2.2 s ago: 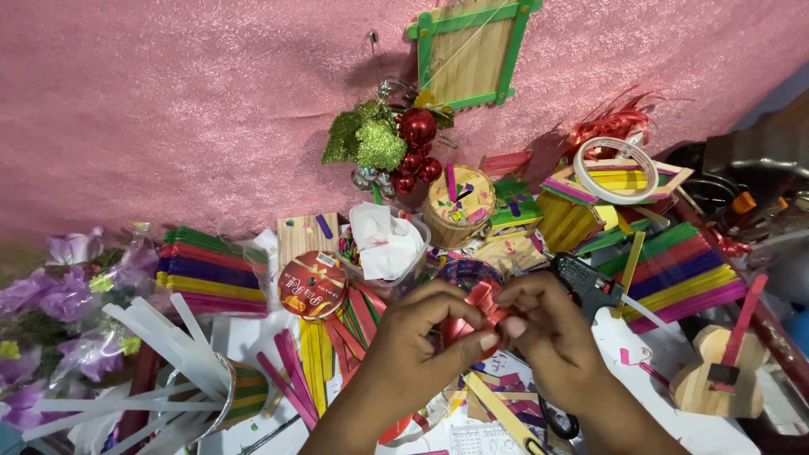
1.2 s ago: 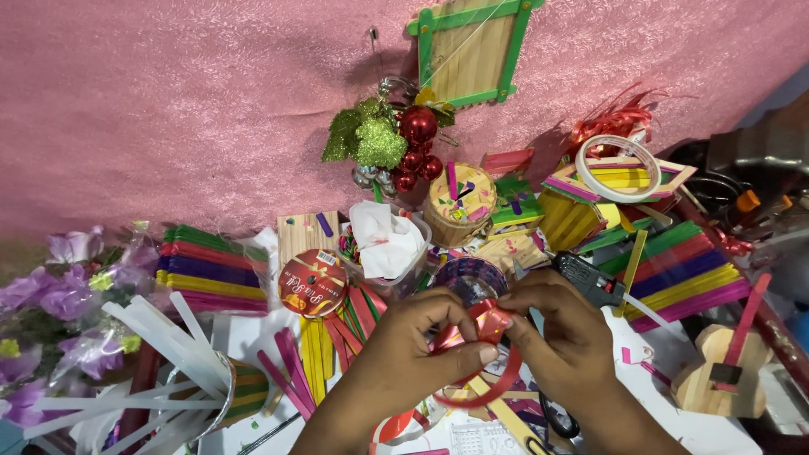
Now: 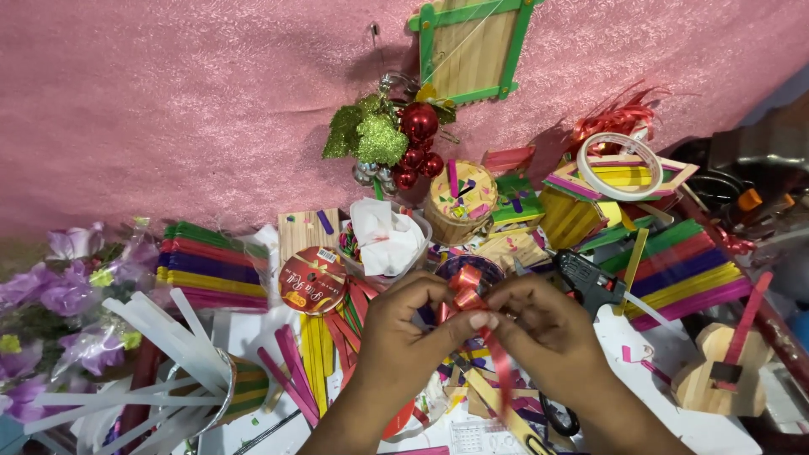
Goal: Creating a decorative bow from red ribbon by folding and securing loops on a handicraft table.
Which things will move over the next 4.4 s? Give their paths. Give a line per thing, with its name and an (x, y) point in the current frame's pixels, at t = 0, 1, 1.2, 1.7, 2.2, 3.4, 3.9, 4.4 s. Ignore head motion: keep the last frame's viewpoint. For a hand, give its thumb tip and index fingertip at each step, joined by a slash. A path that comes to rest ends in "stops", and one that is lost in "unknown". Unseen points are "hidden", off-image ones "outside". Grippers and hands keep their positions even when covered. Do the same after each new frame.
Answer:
red satin ribbon: (473, 306) (474, 299) (470, 296) (471, 297) (474, 295) (514, 318) (465, 298) (463, 298)
left hand: (486, 316)/(459, 313) (486, 331)/(486, 297) (468, 308)/(477, 306) (463, 301)/(474, 268) (463, 305)/(446, 280) (410, 319)/(418, 300) (473, 306)/(472, 293) (472, 305)/(469, 288)
right hand: (491, 319)/(490, 308) (490, 311)/(499, 294) (488, 315)/(498, 299) (492, 313)/(500, 302) (499, 312)/(504, 302) (532, 299)/(553, 275) (499, 319)/(498, 304) (492, 321)/(493, 304)

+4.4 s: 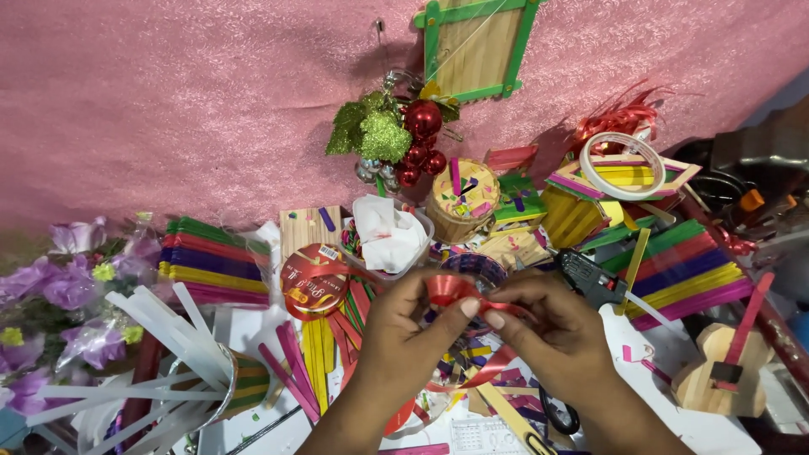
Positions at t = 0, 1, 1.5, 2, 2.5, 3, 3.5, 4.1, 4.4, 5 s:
red satin ribbon: (465, 296) (480, 315) (473, 315) (468, 323) (487, 294) (489, 299) (483, 303) (482, 309) stops
left hand: (474, 302)/(471, 286) (484, 319)/(462, 258) (483, 319)/(475, 294) (480, 332)/(464, 301) (482, 312)/(477, 306) (476, 300)/(480, 297) (475, 308)/(463, 319) (476, 316)/(460, 321) (473, 313)/(465, 322) (474, 306)/(464, 309)
right hand: (494, 319)/(495, 302) (493, 311)/(490, 310) (497, 310)/(486, 303) (481, 325)/(471, 318) (505, 305)/(502, 302) (494, 314)/(495, 303) (494, 318)/(490, 298) (497, 314)/(492, 284) (497, 313)/(496, 285) (501, 307)/(492, 286)

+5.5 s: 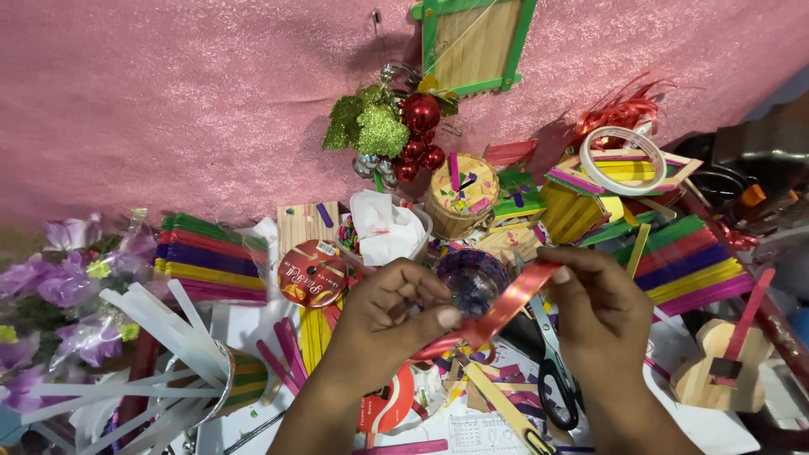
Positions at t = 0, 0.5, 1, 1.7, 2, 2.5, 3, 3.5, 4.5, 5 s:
red satin ribbon: (498, 313) (498, 306) (485, 317) (481, 298) (481, 354) (473, 346) (491, 330) (493, 323) (496, 327) (499, 327)
left hand: (455, 313)/(444, 300) (471, 316)/(470, 317) (473, 314)/(464, 317) (472, 309)/(491, 291) (487, 323)/(495, 296) (485, 307)/(473, 311) (485, 309)/(479, 306) (479, 303)/(480, 300) stops
right hand: (558, 268)/(547, 254) (544, 271)/(538, 253) (494, 328)/(498, 291) (499, 306)/(509, 261) (498, 311)/(496, 279) (493, 321)/(488, 290) (496, 316)/(490, 300) (503, 313)/(497, 300) (501, 308)/(493, 298) (497, 307)/(486, 302)

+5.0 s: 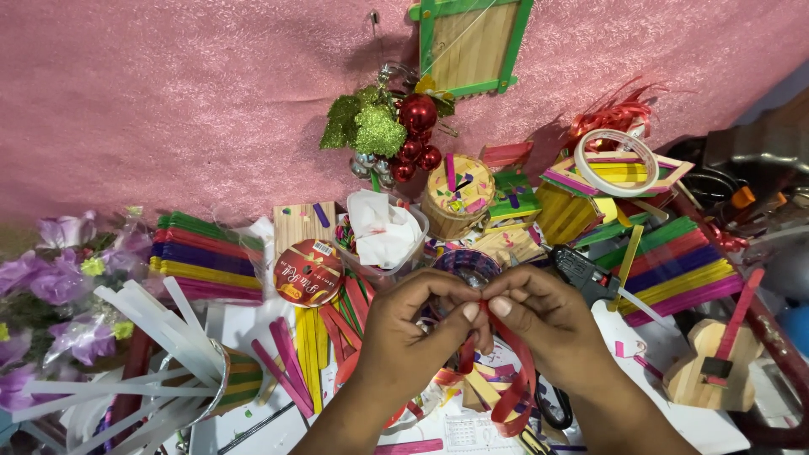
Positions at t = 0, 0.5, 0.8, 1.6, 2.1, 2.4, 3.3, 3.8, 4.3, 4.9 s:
left hand: (477, 304)/(473, 301) (467, 306)/(463, 289) (467, 307)/(463, 282) (477, 309)/(472, 301) (479, 308)/(475, 299) (476, 310)/(474, 301) (476, 316)/(465, 302) (477, 309)/(461, 276) (493, 328)/(471, 309) (478, 328)/(465, 332)
right hand: (494, 306)/(483, 301) (492, 316)/(491, 308) (495, 315)/(489, 308) (490, 319)/(490, 312) (493, 309)/(484, 304) (492, 310)/(486, 305) (491, 316)/(493, 308) (495, 315)/(500, 308) (501, 306)/(507, 301) (487, 319)/(493, 281)

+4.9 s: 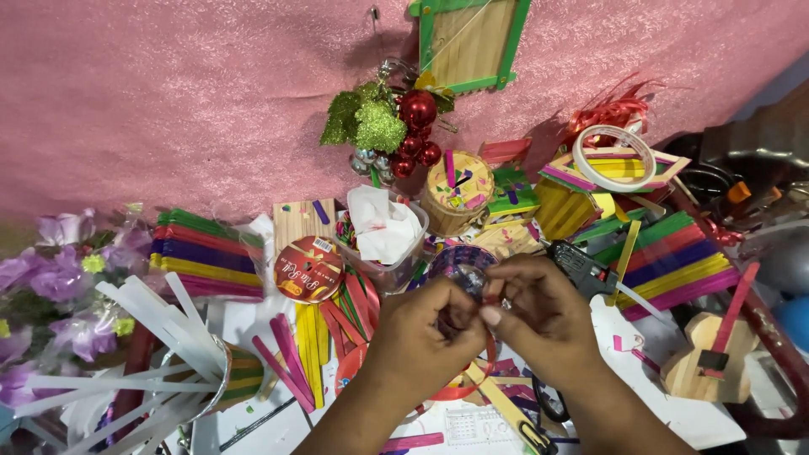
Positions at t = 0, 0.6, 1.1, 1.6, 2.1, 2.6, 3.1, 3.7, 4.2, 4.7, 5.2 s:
left hand: (478, 322)/(465, 326) (487, 312)/(475, 304) (484, 309)/(476, 303) (483, 305)/(482, 299) (484, 313)/(481, 304) (485, 310)/(480, 308) (482, 309)/(479, 310) (481, 302)/(476, 308) (487, 310)/(482, 302) (483, 312)/(483, 302) (475, 319)/(487, 310)
right hand: (487, 313)/(493, 275) (505, 289)/(502, 272) (494, 301)/(492, 291) (495, 301)/(494, 290) (490, 312)/(495, 300) (492, 309)/(494, 303) (507, 293)/(495, 301) (488, 313)/(486, 317) (495, 311)/(499, 314) stops

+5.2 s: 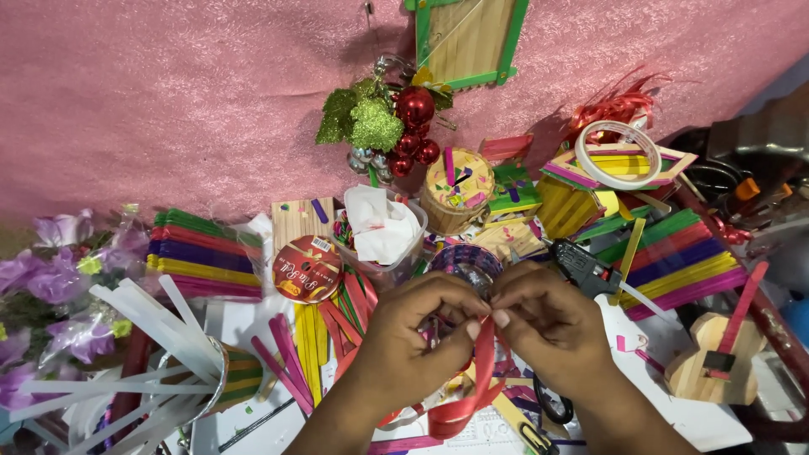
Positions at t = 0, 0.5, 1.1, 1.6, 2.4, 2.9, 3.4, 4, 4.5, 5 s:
left hand: (474, 322)/(486, 312) (482, 318)/(467, 298) (490, 323)/(471, 294) (487, 313)/(472, 291) (481, 322)/(469, 294) (486, 320)/(469, 294) (478, 315)/(460, 282) (483, 319)/(487, 314) (486, 318)/(477, 298) (487, 321)/(481, 294)
right hand: (499, 314)/(500, 310) (495, 312)/(494, 305) (502, 302)/(502, 297) (502, 303)/(503, 299) (504, 303)/(504, 305) (500, 302)/(502, 310) (499, 307)/(497, 306) (502, 310)/(501, 309) (503, 308)/(493, 291) (498, 307)/(497, 304)

